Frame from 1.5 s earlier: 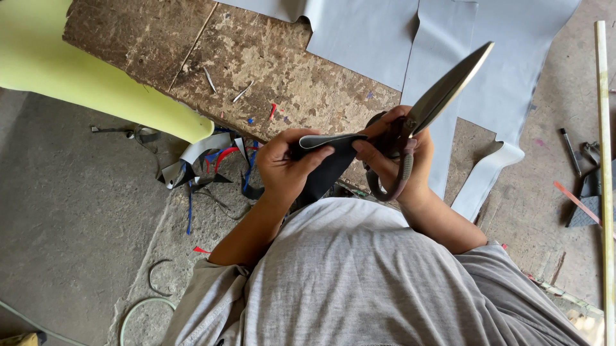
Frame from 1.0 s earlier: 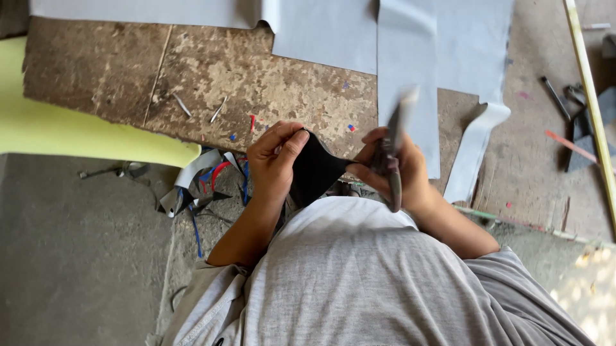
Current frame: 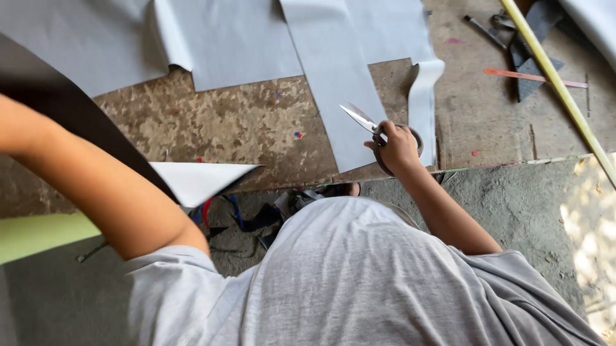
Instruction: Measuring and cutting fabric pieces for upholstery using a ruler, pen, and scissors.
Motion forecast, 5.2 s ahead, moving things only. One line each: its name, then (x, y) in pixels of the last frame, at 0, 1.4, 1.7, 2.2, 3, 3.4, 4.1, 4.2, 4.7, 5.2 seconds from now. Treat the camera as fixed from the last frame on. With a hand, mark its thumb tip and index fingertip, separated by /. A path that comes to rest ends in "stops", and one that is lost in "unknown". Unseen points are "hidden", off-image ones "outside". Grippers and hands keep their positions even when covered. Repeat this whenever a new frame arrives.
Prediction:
large tailor's scissors: (379, 134) (447, 76) (391, 111) (435, 136) (451, 140) (444, 139) (433, 134) (431, 133) (441, 129) (375, 141)
black vinyl strip with gray backing: (91, 120) (164, 115) stops
black vinyl strip with gray backing: (335, 77) (365, 114) (349, 97) (368, 163) (351, 162) (344, 161) (344, 160) (343, 160) (344, 156) (314, 179)
left hand: (30, 50)/(26, 52) (340, 107)/(331, 89) (361, 123)/(351, 87) (367, 141)/(366, 113) (317, 130)/(326, 128) (312, 126)/(324, 131) (324, 128)/(323, 123) (321, 128)/(321, 124) (320, 122)/(322, 117) (319, 139)/(322, 135)
right hand: (369, 144)/(382, 128) (397, 91)/(428, 67) (344, 144)/(375, 95) (383, 155)/(412, 127) (389, 148)/(427, 127) (379, 144)/(418, 124) (376, 140)/(412, 123) (375, 139)/(411, 122) (378, 132)/(416, 117) (354, 164)/(368, 126)

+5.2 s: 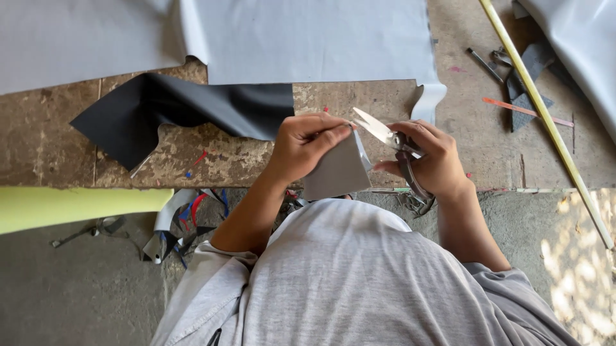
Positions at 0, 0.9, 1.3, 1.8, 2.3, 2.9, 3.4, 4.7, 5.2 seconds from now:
large tailor's scissors: (397, 142) (338, 98) (322, 85) (272, 230) (196, 179) (193, 221) (207, 210) (200, 208) (207, 206)
black vinyl strip with gray backing: (339, 168) (290, 219) (257, 178) (203, 244) (195, 267) (230, 293) (233, 300) (221, 295) (227, 305)
left hand: (347, 131)/(351, 128) (282, 170)/(293, 163) (230, 228)/(232, 211) (198, 281)/(148, 282) (202, 310)/(164, 317) (184, 299)/(164, 302) (209, 295)/(155, 317) (213, 287)/(186, 298) (213, 299)/(193, 306)
right hand: (373, 163)/(391, 127) (341, 129)/(338, 141) (302, 93)/(300, 90) (272, 257)/(247, 253) (204, 220)/(186, 189) (206, 268)/(190, 240) (217, 260)/(202, 226) (200, 260)/(196, 225) (207, 258)/(202, 223)

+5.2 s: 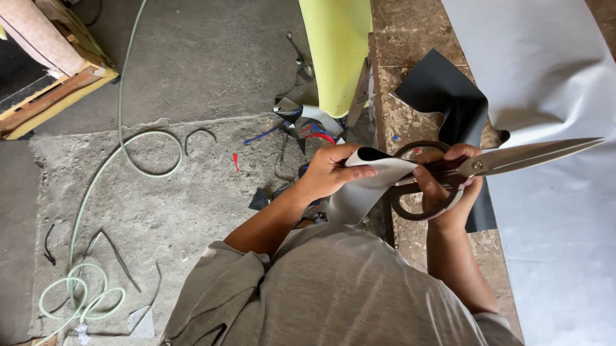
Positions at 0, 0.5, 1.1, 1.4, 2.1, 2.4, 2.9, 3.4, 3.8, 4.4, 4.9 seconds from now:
large tailor's scissors: (477, 165) (468, 167) (468, 170) (468, 168) (414, 121) (282, 63) (157, 102) (200, 147) (216, 143) (228, 117) (256, 111)
black vinyl strip with gray backing: (368, 183) (371, 174) (370, 171) (370, 171) (326, 154) (227, 133) (162, 195) (230, 217) (233, 213) (225, 163) (226, 151)
left hand: (380, 172)/(377, 157) (380, 149)/(371, 146) (368, 147)/(362, 149) (367, 147)/(362, 150) (305, 128)/(303, 121) (189, 112)/(189, 104) (102, 212)/(108, 204) (182, 239)/(177, 235) (189, 219)/(181, 216) (187, 122)/(191, 127) (202, 105)/(203, 103)
right hand: (414, 165)/(452, 161) (407, 162)/(443, 158) (406, 163)/(444, 158) (406, 163)/(444, 159) (347, 137)/(382, 120) (234, 101)/(246, 76) (143, 169)/(129, 139) (219, 199)/(197, 174) (215, 186)/(202, 161) (218, 119)/(192, 99) (235, 114)/(226, 91)

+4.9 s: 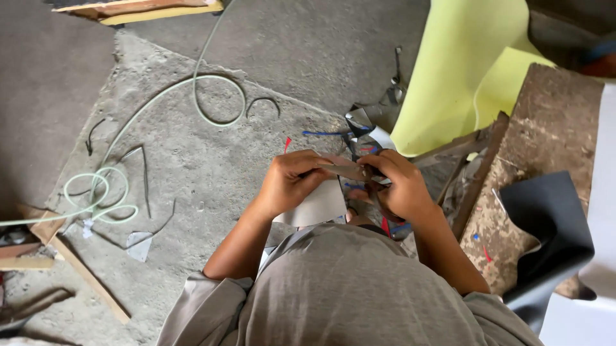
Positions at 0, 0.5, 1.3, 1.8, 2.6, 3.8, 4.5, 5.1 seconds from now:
large tailor's scissors: (362, 173) (422, 227) outside outside outside outside stops
black vinyl strip with gray backing: (553, 248) (553, 248) (553, 248) (553, 248) outside outside stops
black vinyl strip with gray backing: (318, 204) (364, 232) outside outside (464, 316) stops
left hand: (331, 171)/(334, 170) (410, 218)/(411, 219) outside outside outside outside outside (510, 252)/(521, 234)
right hand: (351, 183)/(358, 162) (406, 240)/(427, 222) outside outside outside outside outside outside

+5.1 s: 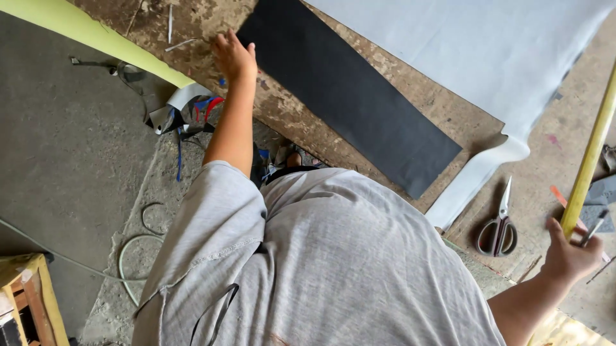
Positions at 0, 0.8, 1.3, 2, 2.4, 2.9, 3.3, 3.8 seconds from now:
long yellow ruler: (592, 149) (342, 149) (333, 134) (360, 119) (353, 117) (327, 117) stops
black-capped pen: (594, 229) (395, 167) (385, 153) (433, 169) (431, 164) (355, 47) (217, 16) (286, 72)
left hand: (251, 42)/(227, 26) (205, 46)/(182, 31) (244, 52)/(224, 35) (255, 54)/(231, 35) (253, 54)/(228, 35) (248, 62)/(220, 41) stops
right hand: (551, 218)/(574, 229) (386, 170)/(393, 157) (378, 158)/(385, 146) (427, 173)/(436, 165) (421, 174)/(433, 164) (333, 52)/(326, 60) (196, 9)/(196, 16) (268, 68)/(278, 77)

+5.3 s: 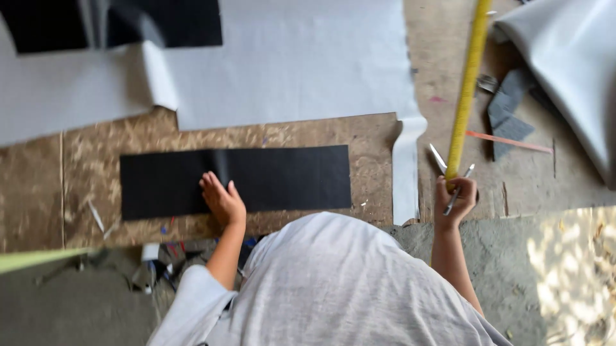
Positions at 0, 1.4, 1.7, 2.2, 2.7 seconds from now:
black vinyl strip with gray backing: (116, 23) (116, 23) outside hidden hidden
black vinyl strip with gray backing: (236, 181) outside stops
long yellow ruler: (465, 106) (487, 93) (478, 106) (428, 132) (399, 125)
black-capped pen: (458, 189) (474, 220) (468, 215) (452, 179) (440, 192)
left hand: (230, 181)/(209, 171) outside (219, 27)/(208, 16) unknown
right hand: (444, 177)/(452, 183) (457, 202)/(465, 208) (451, 199)/(459, 204) (431, 173)/(441, 171) (423, 176)/(430, 172)

